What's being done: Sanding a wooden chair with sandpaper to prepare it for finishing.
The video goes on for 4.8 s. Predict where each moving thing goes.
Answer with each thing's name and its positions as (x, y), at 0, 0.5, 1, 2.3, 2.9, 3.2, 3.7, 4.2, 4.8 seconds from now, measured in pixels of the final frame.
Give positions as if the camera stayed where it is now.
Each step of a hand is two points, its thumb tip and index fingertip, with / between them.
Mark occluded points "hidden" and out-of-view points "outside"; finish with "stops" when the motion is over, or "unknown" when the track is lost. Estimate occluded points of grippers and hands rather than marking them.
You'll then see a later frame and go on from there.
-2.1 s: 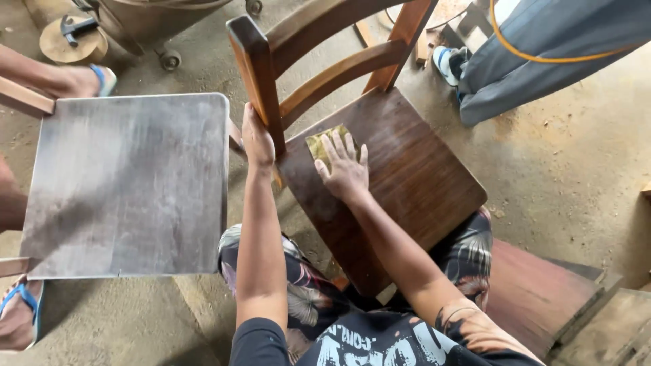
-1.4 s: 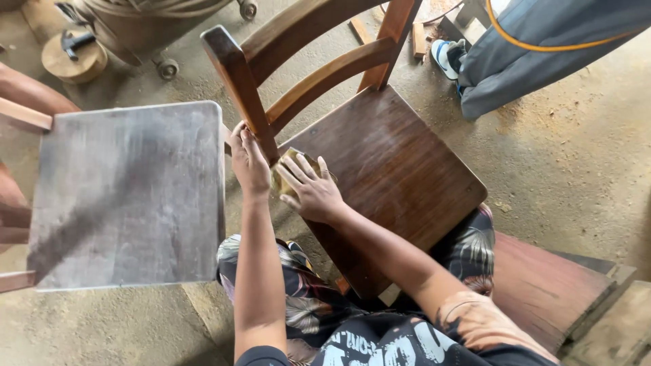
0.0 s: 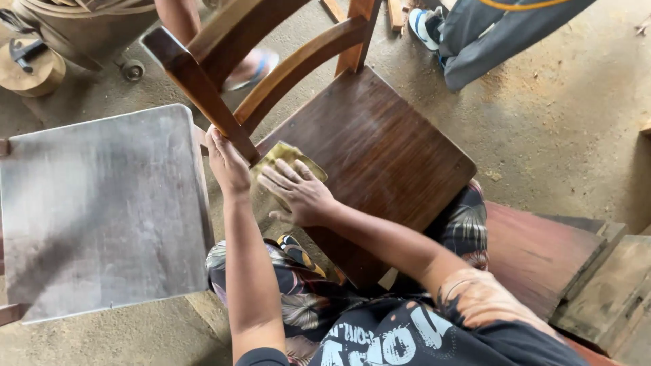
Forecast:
yellow-green sandpaper: (288, 173) (292, 160) (287, 167) (315, 139) (287, 157) (278, 173) (275, 165) (295, 159) (320, 151)
dark brown wooden chair: (338, 137) (332, 139) (327, 145) (333, 147) (332, 141) (331, 146) (317, 149) stops
left hand: (215, 132)/(224, 119) (206, 138)/(218, 118) (203, 142)/(223, 120) (208, 143)/(220, 122) (210, 139)/(217, 117) stops
right hand: (267, 206)/(262, 170) (269, 203)/(272, 161) (266, 210)/(266, 165) (280, 175)/(284, 139) (277, 186)/(269, 159) (270, 197)/(262, 170) (267, 196)/(262, 168) (286, 176)/(285, 158) (305, 170)/(302, 145)

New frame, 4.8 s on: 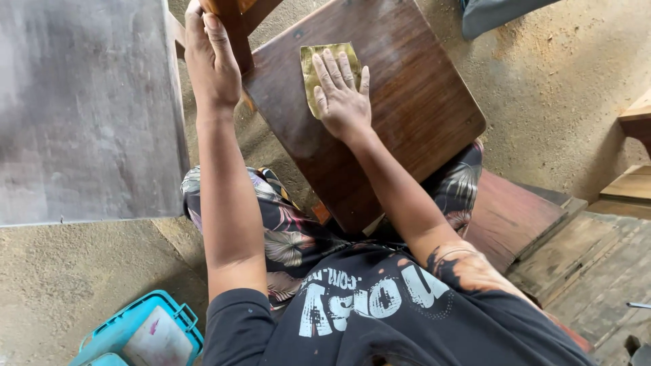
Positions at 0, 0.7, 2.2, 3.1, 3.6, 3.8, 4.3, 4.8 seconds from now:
yellow-green sandpaper: (331, 76) (334, 104) (403, 78) (430, 9) (419, 12) (388, 12) (401, 12) (436, 56)
dark brown wooden chair: (344, 71) (354, 65) (375, 69) (383, 55) (384, 52) (378, 56) (384, 56) (377, 70)
left hand: (211, 23)/outside (216, 18)/outside (223, 26)/(229, 8) (229, 16)/outside (232, 10)/outside (227, 13)/outside (233, 14)/outside (230, 20)/outside
right hand: (310, 97)/(310, 65) (329, 120)/(321, 87) (366, 86)/(380, 51) outside (366, 7)/outside (344, 13)/outside (362, 11)/outside (405, 42)/(423, 21)

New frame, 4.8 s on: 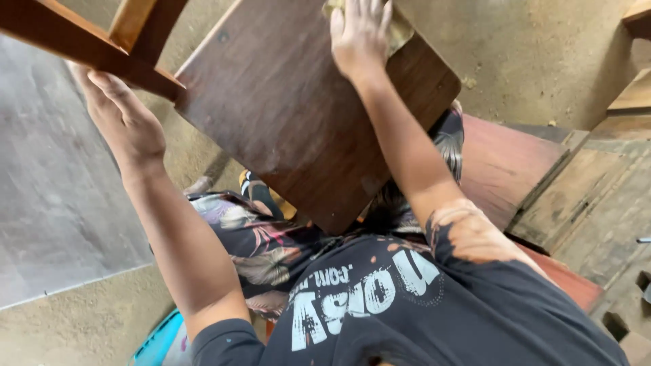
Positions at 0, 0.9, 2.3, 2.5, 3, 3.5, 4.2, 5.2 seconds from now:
yellow-green sandpaper: (370, 22) (383, 16) (391, 43) (369, 79) (399, 34) (377, 16) (385, 86) (364, 99)
dark brown wooden chair: (291, 71) (291, 68) (291, 68) (288, 64) (289, 59) (294, 64) (295, 73) (254, 45)
left hand: (94, 77)/(74, 29) (87, 81)/(61, 39) (97, 70)/(71, 30) (100, 70)/(66, 30) (99, 65)/(70, 26) (101, 68)/(57, 31) (113, 74)/(79, 37) (218, 66)/(180, 51)
right hand: (331, 17)/outside (349, 10)/outside (358, 53)/(374, 16) (344, 88)/(359, 47) (359, 51)/(382, 11) (352, 24)/outside (361, 111)/(371, 79) (347, 114)/(360, 77)

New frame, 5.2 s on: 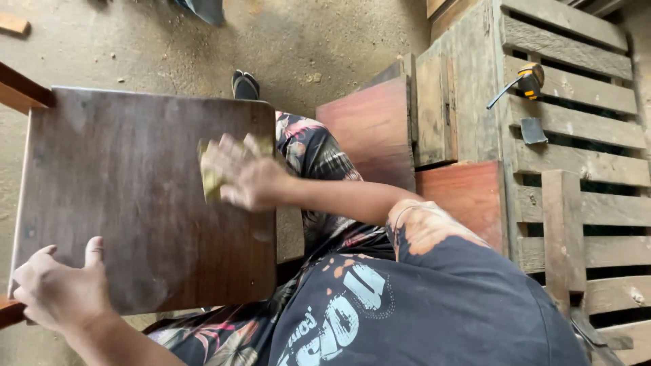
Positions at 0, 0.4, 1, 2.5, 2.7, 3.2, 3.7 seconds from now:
yellow-green sandpaper: (229, 168) (226, 172) (243, 118) (210, 147) (206, 131) (220, 165) (231, 128)
left hand: (93, 238)/(50, 256) (102, 241)/(44, 260) (101, 249)/(42, 254) (93, 255)/(46, 261) (95, 261)/(46, 266) (103, 263)/(55, 264) (101, 272)/(52, 279)
right hand: (226, 189)/(210, 156) (215, 195)/(203, 162) (221, 139)/(219, 105) (199, 156)/(186, 125) (191, 156)/(182, 118) (214, 175)/(195, 145) (225, 155)/(210, 127)

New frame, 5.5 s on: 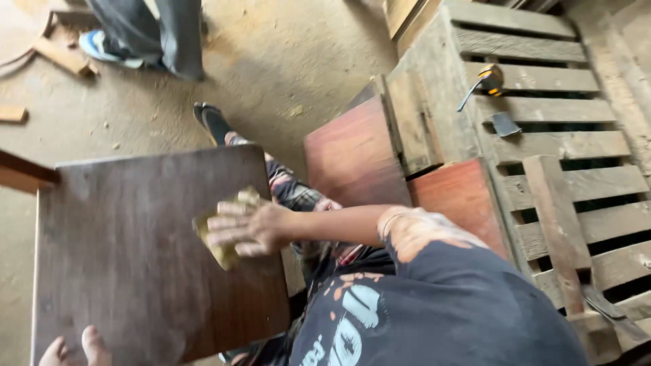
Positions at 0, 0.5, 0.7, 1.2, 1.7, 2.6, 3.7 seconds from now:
yellow-green sandpaper: (229, 229) (251, 166) (241, 191) (232, 179) (225, 221) (228, 181) (239, 188)
dark brown wooden chair: hidden hidden hidden (120, 268) (145, 266) (128, 270) (114, 260)
right hand: (240, 249)/(215, 236) (244, 191)/(235, 164) (240, 210)/(225, 184) (233, 210)/(223, 181) (226, 229)/(210, 206) (230, 208)/(214, 181) (247, 204)/(243, 176)

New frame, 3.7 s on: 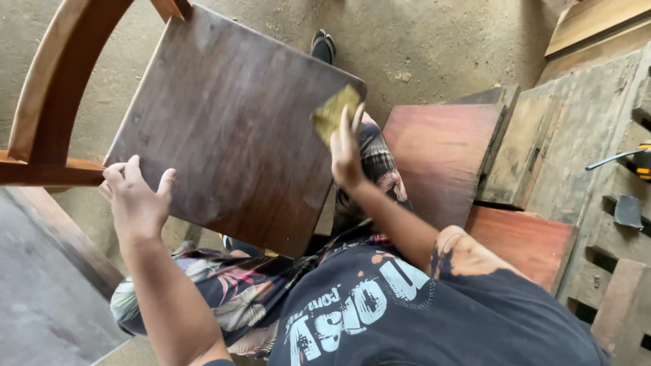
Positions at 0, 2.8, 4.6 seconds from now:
yellow-green sandpaper: (337, 115) (267, 220) (232, 212)
right hand: (335, 134)/(347, 106) (266, 221)/(245, 208) (227, 231)/(201, 215)

